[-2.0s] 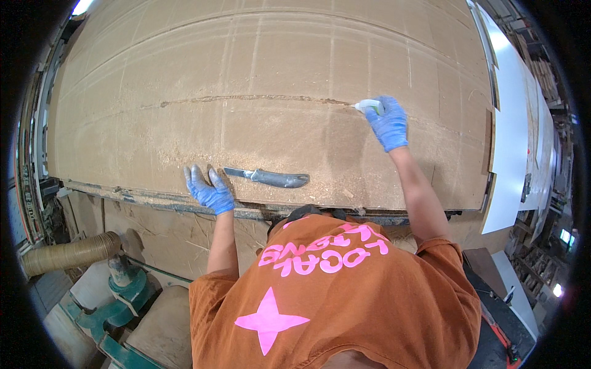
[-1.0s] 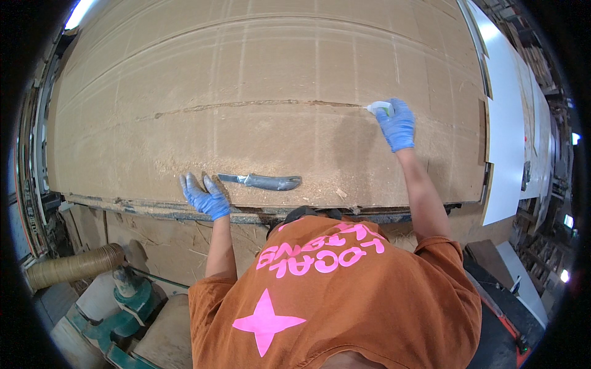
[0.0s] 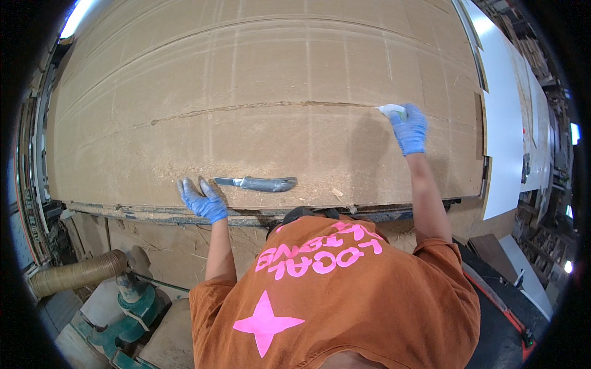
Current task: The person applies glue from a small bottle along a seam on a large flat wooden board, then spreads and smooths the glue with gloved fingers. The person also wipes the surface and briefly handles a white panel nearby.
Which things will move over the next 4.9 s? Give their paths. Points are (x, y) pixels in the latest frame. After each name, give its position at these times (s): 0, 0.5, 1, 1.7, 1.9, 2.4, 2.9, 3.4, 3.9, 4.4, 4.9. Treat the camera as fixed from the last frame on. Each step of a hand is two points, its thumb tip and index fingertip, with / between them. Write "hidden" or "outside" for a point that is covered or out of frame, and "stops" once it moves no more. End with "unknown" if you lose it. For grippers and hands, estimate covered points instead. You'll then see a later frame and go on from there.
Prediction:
small white glue bottle: (394, 111) (401, 112) (399, 112) (406, 114) (416, 118) (413, 117) (419, 122) (432, 129) (430, 128) (443, 134) (439, 131)
right hand: (390, 112)/(397, 110) (398, 113)/(404, 111) (396, 113)/(403, 111) (403, 115)/(408, 114) (413, 117)/(418, 116) (410, 118)/(416, 117) (417, 123)/(422, 121) (428, 130)/(433, 131) (426, 128)/(431, 128) (442, 134)/(445, 134) (437, 131)/(441, 132)

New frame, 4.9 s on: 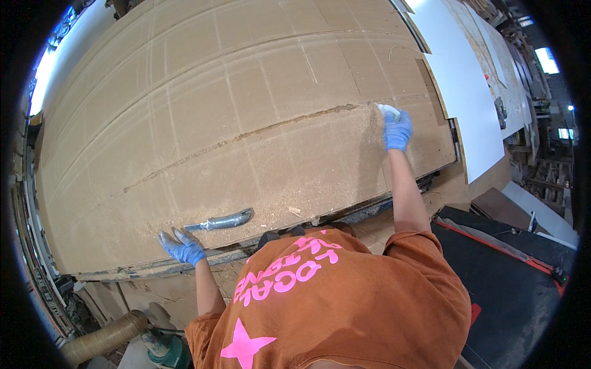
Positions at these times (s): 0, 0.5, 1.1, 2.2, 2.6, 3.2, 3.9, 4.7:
small white glue bottle: (390, 112) (353, 127) (237, 228) (172, 228) stops
left hand: (175, 230)/(162, 233) (178, 228)/(162, 228) (241, 223)/(233, 214) (174, 221)/(166, 223) stops
right hand: (387, 113)/(393, 112) (357, 127)/(351, 120) (290, 212)/(285, 203) (290, 220)/(277, 210) (282, 244)/(269, 240) (282, 209)/(259, 179) (281, 208)/(255, 180) (284, 184)/(269, 151)

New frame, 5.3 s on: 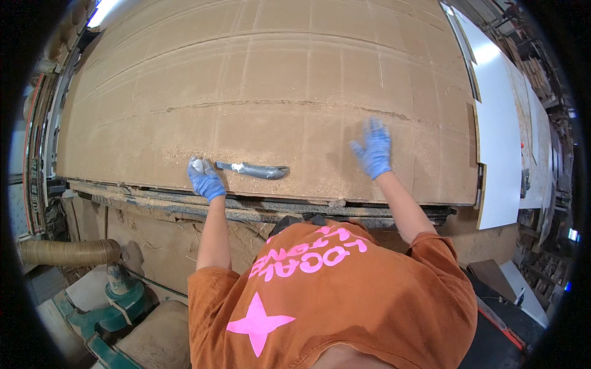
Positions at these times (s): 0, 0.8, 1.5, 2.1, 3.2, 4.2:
gray utility knife: (254, 170) (254, 170) (254, 170) (254, 170) (336, 157) (345, 151)
right hand: (349, 143)/(365, 119) (319, 172)/(318, 137) (300, 163)/(286, 129) (292, 157)/(285, 123) (333, 172)/(321, 153) (267, 166)/(253, 137)

